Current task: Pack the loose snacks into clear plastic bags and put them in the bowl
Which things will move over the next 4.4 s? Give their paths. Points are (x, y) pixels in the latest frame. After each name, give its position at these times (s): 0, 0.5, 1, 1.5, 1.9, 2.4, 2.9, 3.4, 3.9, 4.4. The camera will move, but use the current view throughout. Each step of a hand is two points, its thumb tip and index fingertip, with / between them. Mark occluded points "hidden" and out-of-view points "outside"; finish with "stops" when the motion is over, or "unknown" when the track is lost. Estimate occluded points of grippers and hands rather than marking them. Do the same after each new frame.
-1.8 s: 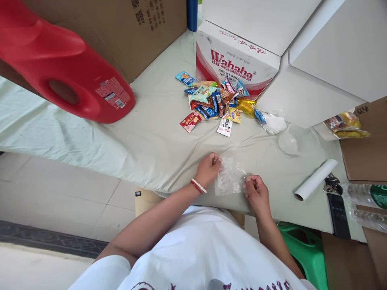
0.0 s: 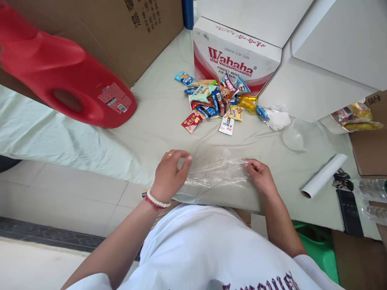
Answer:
clear plastic bag: (218, 171) (230, 167) (238, 159) (239, 166) (236, 170) (236, 177) (232, 173) stops
yellow and brown snack packets: (235, 114) (235, 114) (235, 114) (235, 114) (235, 114) (235, 114) (236, 112) (229, 104) (245, 120) (235, 162)
left hand: (193, 158)/(192, 157) (203, 138)/(205, 141) (218, 158)/(220, 150) (216, 162)/(214, 147) (213, 164)/(213, 149) (222, 165)/(226, 154) (219, 162)/(217, 145) (219, 161)/(217, 145) (219, 161)/(217, 145) (211, 169)/(216, 157)
right hand: (245, 164)/(243, 165) (252, 163)/(251, 165) (269, 163)/(266, 161) (282, 178)/(275, 181) (268, 201)/(263, 188) (262, 163)/(264, 160) (242, 113)/(248, 117) (229, 115)/(234, 106) (237, 131)/(238, 120) (240, 177)/(238, 159)

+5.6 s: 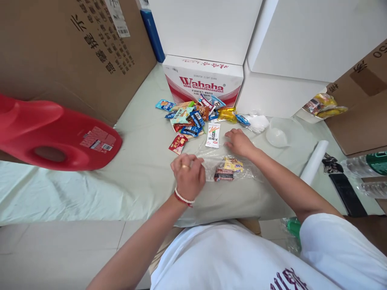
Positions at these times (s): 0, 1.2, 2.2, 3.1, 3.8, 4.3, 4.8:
left hand: (201, 165)/(204, 161) (212, 181)/(214, 182) (204, 186)/(206, 186) (199, 161)/(196, 162) (227, 170)/(230, 162) (228, 169)/(230, 160) (222, 170)/(224, 171)
right hand: (227, 143)/(225, 137) (232, 166)/(229, 160) (234, 155)/(234, 160) (242, 162)/(243, 165) (241, 160)/(246, 165) (228, 144)/(229, 144) (229, 169)/(217, 164)

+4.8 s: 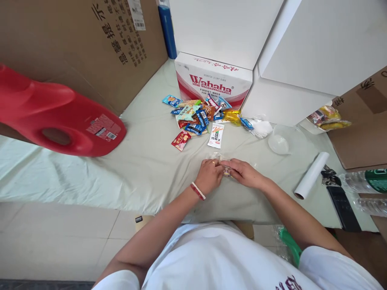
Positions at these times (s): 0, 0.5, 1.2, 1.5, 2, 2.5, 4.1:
clear plastic bag: (226, 169) (220, 165) (217, 165) (213, 164) (224, 169) (233, 168) (298, 135)
yellow and brown snack packets: (226, 171) (221, 167) (219, 166) (220, 166) (224, 171) (230, 167) (298, 135)
left hand: (222, 171)/(224, 172) (218, 154)/(228, 147) (210, 160)/(210, 156) (200, 155)/(196, 158) (222, 164)/(225, 165) (227, 176)/(232, 165) (207, 172)/(206, 178)
right hand: (229, 170)/(218, 164) (229, 169)/(218, 170) (229, 171)/(216, 171) (228, 170)/(216, 171) (228, 172)/(218, 174) (243, 173)/(245, 171) (298, 135)/(306, 126)

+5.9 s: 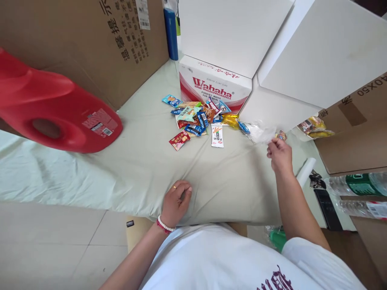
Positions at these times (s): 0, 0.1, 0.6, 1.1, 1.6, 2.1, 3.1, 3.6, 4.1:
clear plastic bag: (264, 135) (252, 151) (216, 181) (219, 183) (218, 181) (217, 181) (219, 184) (220, 171) (219, 164)
left hand: (190, 188)/(193, 192) (196, 186)/(199, 188) (206, 176)/(203, 179) (210, 185)/(205, 191) (203, 178)/(200, 183) (207, 179)/(204, 184) (211, 182)/(212, 184) (194, 163)/(190, 165) unknown
right hand: (269, 142)/(266, 142) (254, 159)/(254, 158) (226, 183)/(226, 184) (227, 185)/(226, 175) (216, 179)/(220, 183) (220, 182)/(221, 185) (221, 183)/(221, 183) (248, 168)/(250, 170) (241, 156)/(244, 161)

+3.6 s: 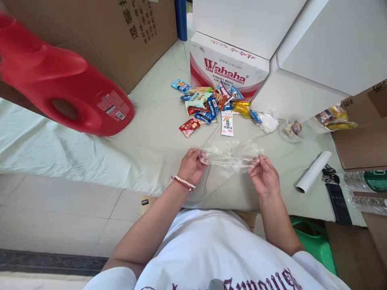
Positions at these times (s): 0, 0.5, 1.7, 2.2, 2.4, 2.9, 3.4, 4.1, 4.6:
clear plastic bag: (230, 160) (227, 153) (227, 168) (226, 175) (226, 175) (226, 175) (226, 175) (226, 175) (223, 171)
blue snack packets: (208, 114) (208, 114) (208, 114) (211, 111) (201, 112) (232, 134) (228, 162) (229, 167) (229, 166)
right hand: (259, 157)/(261, 159) (252, 145)/(254, 151) (256, 155)/(251, 150) (210, 116)/(216, 110) (201, 121)/(207, 111) (226, 143)/(228, 136) (230, 169)/(229, 157) (235, 174)/(233, 157) (249, 192)/(244, 189)

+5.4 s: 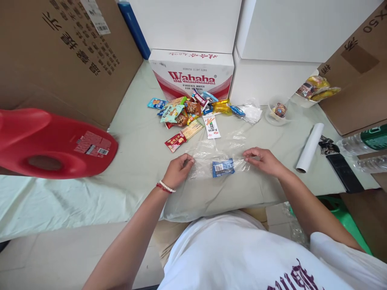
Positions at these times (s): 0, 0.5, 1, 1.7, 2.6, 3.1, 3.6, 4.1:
clear plastic bag: (219, 160) (216, 157) (219, 159) (219, 160) (217, 163) (210, 159) (230, 163) (219, 157)
blue snack packets: (223, 168) (221, 167) (228, 165) (228, 165) (222, 165) (217, 163) (218, 161) (217, 158)
left hand: (195, 160)/(194, 163) (187, 158)/(187, 158) (225, 169)/(230, 159) (225, 171)/(229, 161) (214, 172)/(223, 163) (204, 155)/(199, 156) (230, 171)/(232, 161) (226, 173)/(232, 163)
right hand: (246, 157)/(243, 156) (230, 167)/(219, 166) (259, 156)/(254, 154) (266, 146)/(267, 148) (229, 167)/(225, 171) (225, 171)/(213, 165) (235, 162)/(231, 160) (227, 157)/(226, 159)

